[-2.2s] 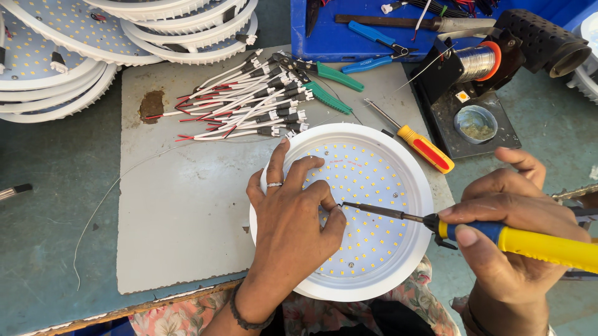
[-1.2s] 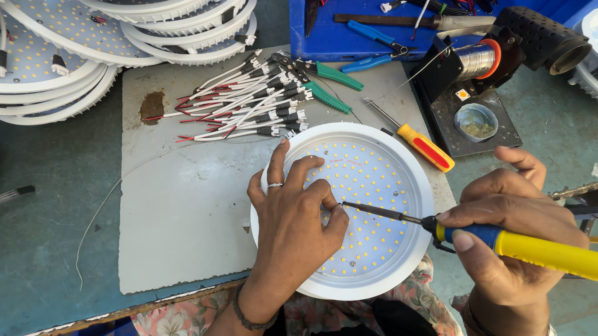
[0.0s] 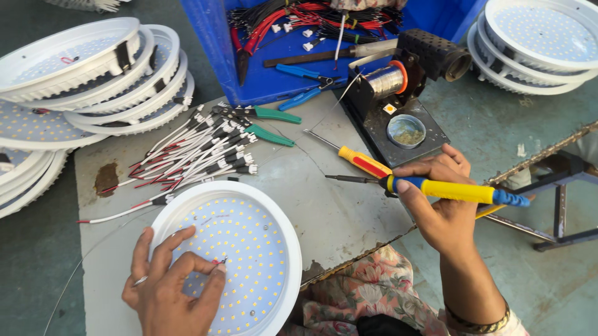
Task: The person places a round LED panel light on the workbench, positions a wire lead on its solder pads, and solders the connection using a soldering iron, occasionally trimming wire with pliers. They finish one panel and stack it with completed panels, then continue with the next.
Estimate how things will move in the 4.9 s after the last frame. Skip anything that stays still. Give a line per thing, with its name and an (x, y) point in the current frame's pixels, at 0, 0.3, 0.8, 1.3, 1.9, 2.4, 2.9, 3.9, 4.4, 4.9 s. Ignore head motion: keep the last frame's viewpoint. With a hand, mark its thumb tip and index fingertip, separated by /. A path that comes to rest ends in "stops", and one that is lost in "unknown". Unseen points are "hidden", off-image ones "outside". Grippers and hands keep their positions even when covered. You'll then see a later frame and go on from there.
yellow and blue soldering iron: (416, 186) (404, 173) (428, 174) (374, 232) (360, 230) (364, 227) (363, 195) (343, 220) (332, 232) (328, 236)
round white LED panel light: (221, 261) (221, 261) (221, 261) (221, 261) (221, 261) (221, 261) (240, 248) (258, 230) (232, 268) (244, 260)
left hand: (220, 276)/(212, 276) (223, 273)/(214, 275) (223, 272)/(213, 271) (241, 261)/(235, 263) (239, 257)/(234, 260) (240, 258)/(234, 259) (189, 220)/(171, 209) outside outside/(45, 321) (249, 259)/(248, 257)
right hand: (399, 185)/(400, 175) (387, 172)/(388, 164) (416, 171)/(413, 165) (368, 243)/(368, 226) (351, 239)/(350, 222) (358, 238)/(356, 218) (356, 215)/(371, 180) (300, 203)/(326, 174) (301, 258)/(322, 233) (311, 255)/(312, 235)

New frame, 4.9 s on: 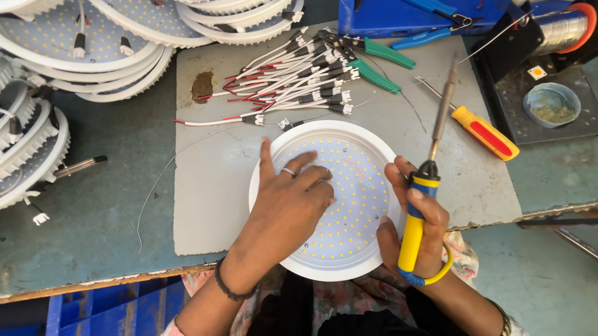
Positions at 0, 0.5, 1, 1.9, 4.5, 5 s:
yellow and blue soldering iron: (420, 201) (446, 159) (447, 152) (439, 124) hidden hidden
round white LED panel light: (329, 200) (365, 204) (365, 200) (355, 200) (351, 178) (351, 178)
left hand: (328, 200)/(326, 198) (346, 192)/(344, 186) (354, 201)/(358, 196) (340, 197)/(338, 194) unknown
right hand: (389, 215)/(409, 195) (428, 200)/(436, 165) (427, 190)/(434, 152) (413, 176)/(422, 126) unknown

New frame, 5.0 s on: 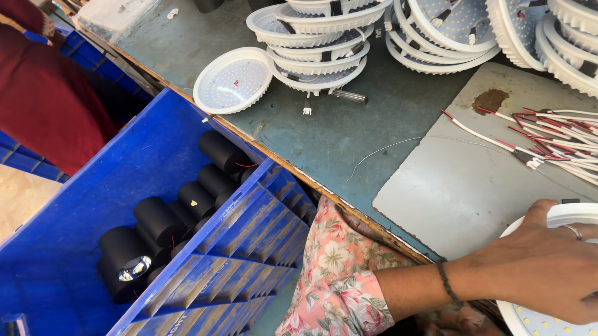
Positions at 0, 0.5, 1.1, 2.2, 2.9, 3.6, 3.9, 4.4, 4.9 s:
left hand: (595, 303)/(584, 292) (570, 309)/(564, 307) (548, 305)/(551, 304) (569, 297)/(580, 288) (574, 303)/(575, 298) outside/(587, 323) outside/(588, 323) outside/(590, 326) outside/(584, 323)

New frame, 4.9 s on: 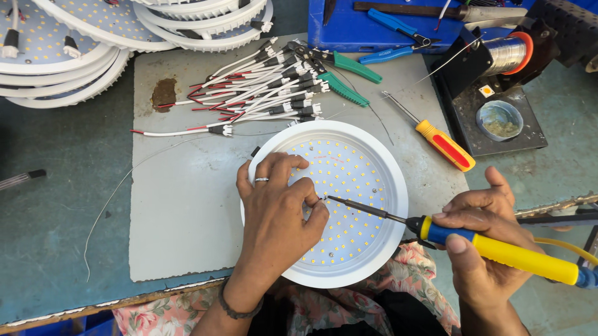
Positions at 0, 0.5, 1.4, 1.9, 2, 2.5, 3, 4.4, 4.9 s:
yellow and blue soldering iron: (451, 236) (444, 233) (442, 232) (438, 235) (439, 235) (443, 235) (450, 236) outside (481, 224)
round white LED panel light: (324, 203) (324, 203) (324, 203) (324, 203) (324, 203) (324, 203) (324, 203) (307, 198) (314, 214)
left hand: (320, 207)/(309, 211) (319, 205)/(309, 210) (318, 205)/(308, 211) (317, 206)/(307, 212) (318, 207)/(307, 211) (317, 205)/(308, 211) (318, 206)/(307, 211) (255, 252)/(235, 230) (250, 280)/(242, 276)
right hand: (449, 235)/(442, 221) (438, 234)/(436, 220) (437, 233)/(434, 219) (432, 235)/(433, 222) (434, 235)/(433, 222) (439, 234)/(436, 222) (446, 235)/(442, 222) (514, 325)/outside (422, 270)/(484, 217)

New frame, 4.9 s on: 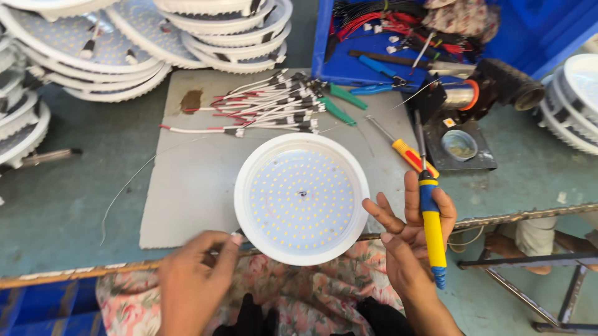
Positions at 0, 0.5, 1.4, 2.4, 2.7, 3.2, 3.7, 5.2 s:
yellow and blue soldering iron: (429, 198) (423, 189) (388, 185) (401, 140) (389, 134) (387, 137) (378, 144) (334, 161)
round white LED panel light: (302, 198) (302, 198) (304, 188) (318, 174) (315, 171) (314, 176) (304, 184) (294, 173)
left hand: (243, 242)/(236, 240) (280, 196)/(297, 191) (300, 189)/(300, 191) (314, 178)/(315, 181) (308, 177)/(318, 179) (308, 180)/(324, 181) (300, 185)/(302, 182) (288, 168)/(288, 165)
right hand: (386, 240)/(430, 190) (383, 226)/(425, 185) (357, 220)/(378, 181) (374, 187)/(398, 136) (369, 180)/(385, 128) (370, 183)/(383, 132) (351, 186)/(368, 137) (327, 201)/(313, 153)

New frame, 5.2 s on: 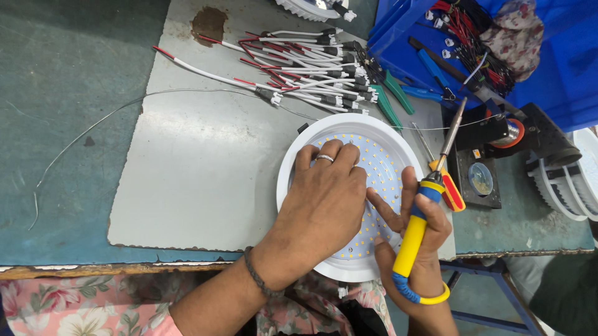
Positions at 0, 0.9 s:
yellow and blue soldering iron: (423, 207) (454, 212)
right hand: (384, 239)/(415, 199) (398, 240)/(451, 207)

